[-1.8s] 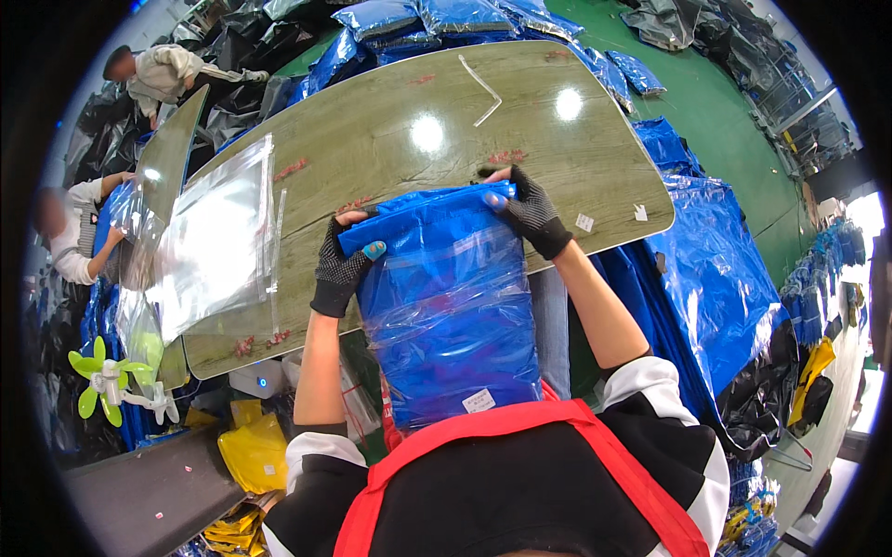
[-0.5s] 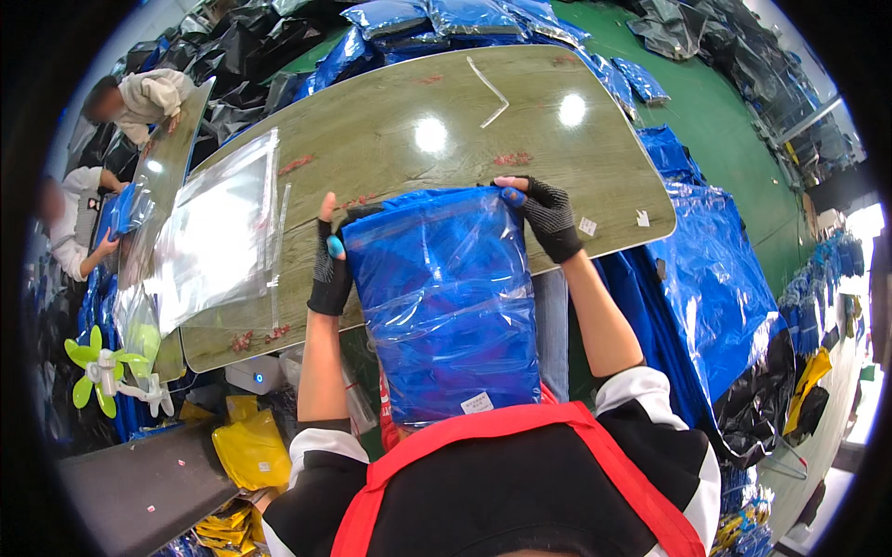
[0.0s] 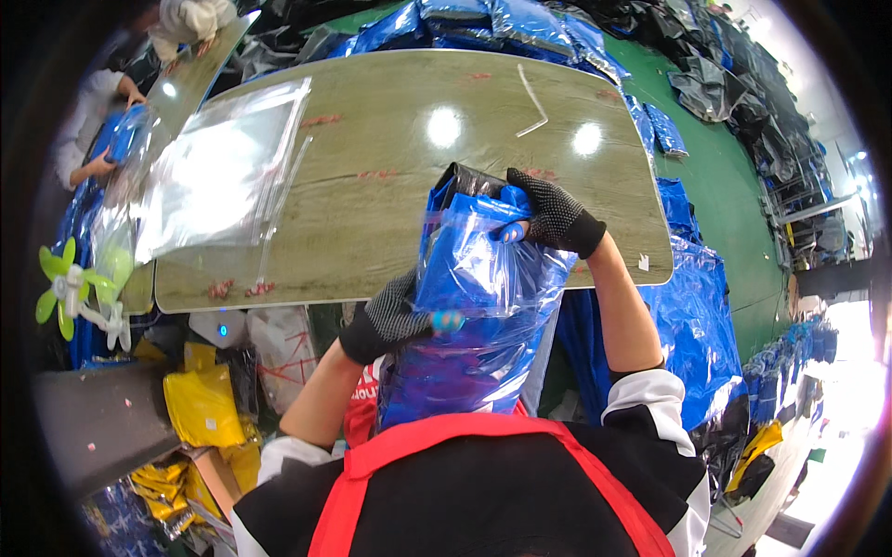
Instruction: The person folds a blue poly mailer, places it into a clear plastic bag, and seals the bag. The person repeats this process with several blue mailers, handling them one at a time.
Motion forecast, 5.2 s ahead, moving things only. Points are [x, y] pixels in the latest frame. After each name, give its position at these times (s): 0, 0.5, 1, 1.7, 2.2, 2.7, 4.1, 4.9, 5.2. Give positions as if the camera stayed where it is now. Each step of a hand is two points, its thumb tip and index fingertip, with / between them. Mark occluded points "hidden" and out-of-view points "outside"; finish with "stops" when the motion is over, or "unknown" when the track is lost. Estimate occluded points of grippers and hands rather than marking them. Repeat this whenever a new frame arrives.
folded blue poly mailer: [474, 292] [480, 300] [476, 302] [429, 290] [434, 220] [422, 277] [459, 301] stops
clear plastic bag: [471, 309] [478, 309] [476, 302] [430, 287] [434, 205] [425, 259] [460, 288] [458, 291] [454, 295]
left hand: [451, 306]/[451, 265] [428, 261]/[443, 220] [417, 217]/[424, 203] [378, 180]/[379, 177] [476, 18]/[480, 14] [378, 161]/[392, 166] [402, 158]/[410, 154] [393, 163]/[400, 160] [446, 188]/[450, 165]
right hand: [501, 242]/[504, 172] [531, 236]/[517, 179] [512, 235]/[499, 180] [528, 194]/[523, 187] [565, 72]/[556, 73] [553, 182]/[536, 175] [415, 157]/[417, 153] [560, 147]/[554, 135] [583, 189]/[571, 187]

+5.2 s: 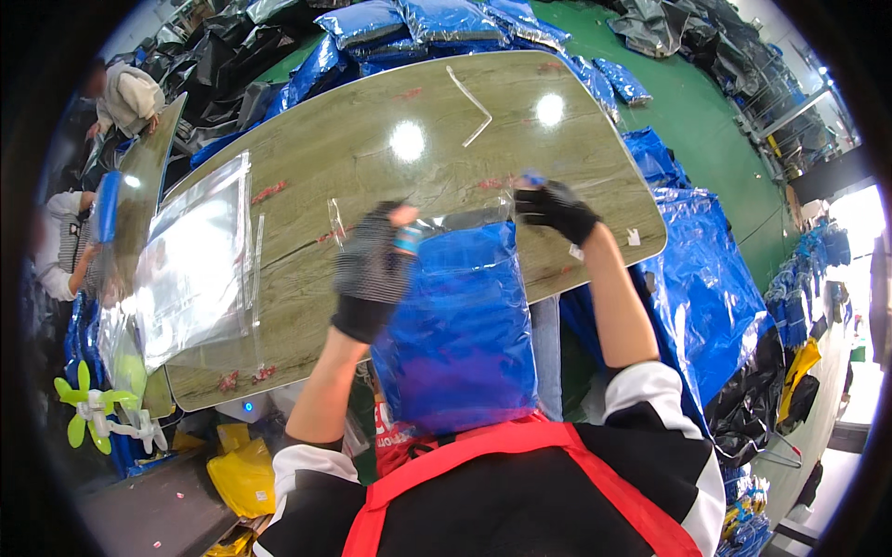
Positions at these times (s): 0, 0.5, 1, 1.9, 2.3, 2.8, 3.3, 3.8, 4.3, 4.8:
folded blue poly mailer: [454, 327] [444, 343] [448, 345] [443, 339] [408, 330] [400, 12] stops
clear plastic bag: [453, 317] [444, 338] [448, 341] [443, 336] [408, 326] [400, 12] stops
large blue and black poly mailer: [714, 299] [714, 299] [714, 299] [714, 299] [714, 299] [734, 299] [655, 285] [527, 228] [440, 264] [483, 232]
left hand: [399, 236]/[396, 211] [450, 250]/[453, 236] [407, 254]/[406, 239] [342, 252]/[346, 231] [352, 282]/[345, 265] [412, 126]/[423, 134] [470, 160]/[460, 172] [151, 216]/[135, 202] [293, 256]/[277, 222] [487, 234]/[490, 198]
right hand: [549, 180]/[537, 180] [501, 249]/[494, 239] [429, 219]/[424, 201] [408, 253]/[414, 218] [637, 258]/[647, 242] [694, 227]/[696, 215] [370, 408]/[348, 385] [544, 246]/[551, 210] [627, 201]/[662, 206] [704, 153]/[711, 157]

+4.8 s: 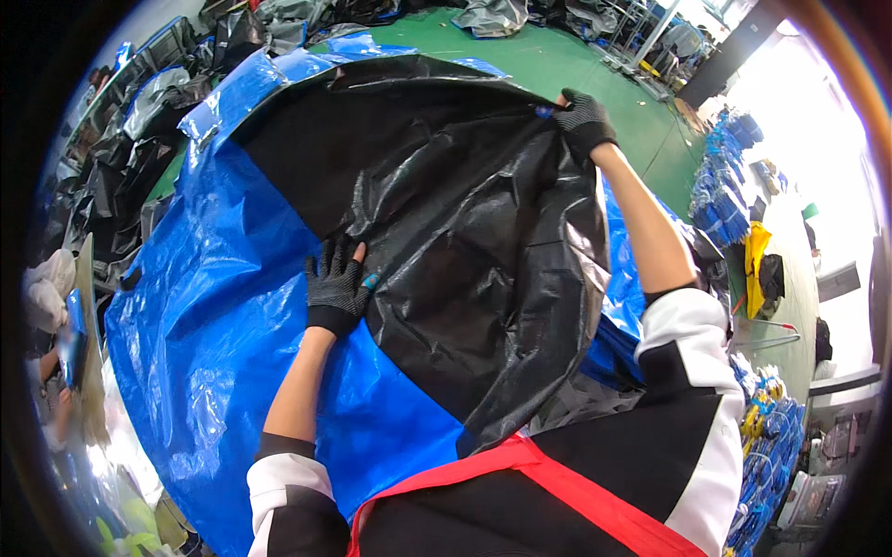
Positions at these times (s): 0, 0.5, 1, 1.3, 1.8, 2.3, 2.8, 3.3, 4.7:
large blue and black poly mailer: [355, 285] [357, 296] [326, 298] [273, 303] [300, 332] [283, 407] [317, 384] [354, 357] [418, 313]
left hand: [371, 281]/[361, 247] [454, 261]/[449, 223] [462, 262]/[452, 228] [309, 327]/[274, 297] [283, 299]/[255, 277] [234, 451]/[227, 431] [175, 532]/[168, 518] [229, 380]/[199, 350] [510, 252]/[508, 202]
right hand: [550, 111]/[561, 110] [572, 194]/[581, 170] [380, 126]/[371, 100] [296, 64]/[303, 49] [474, 310]/[445, 275] [503, 353]/[488, 347] [488, 351]/[477, 344] [423, 249]/[410, 198] [540, 252]/[527, 218]

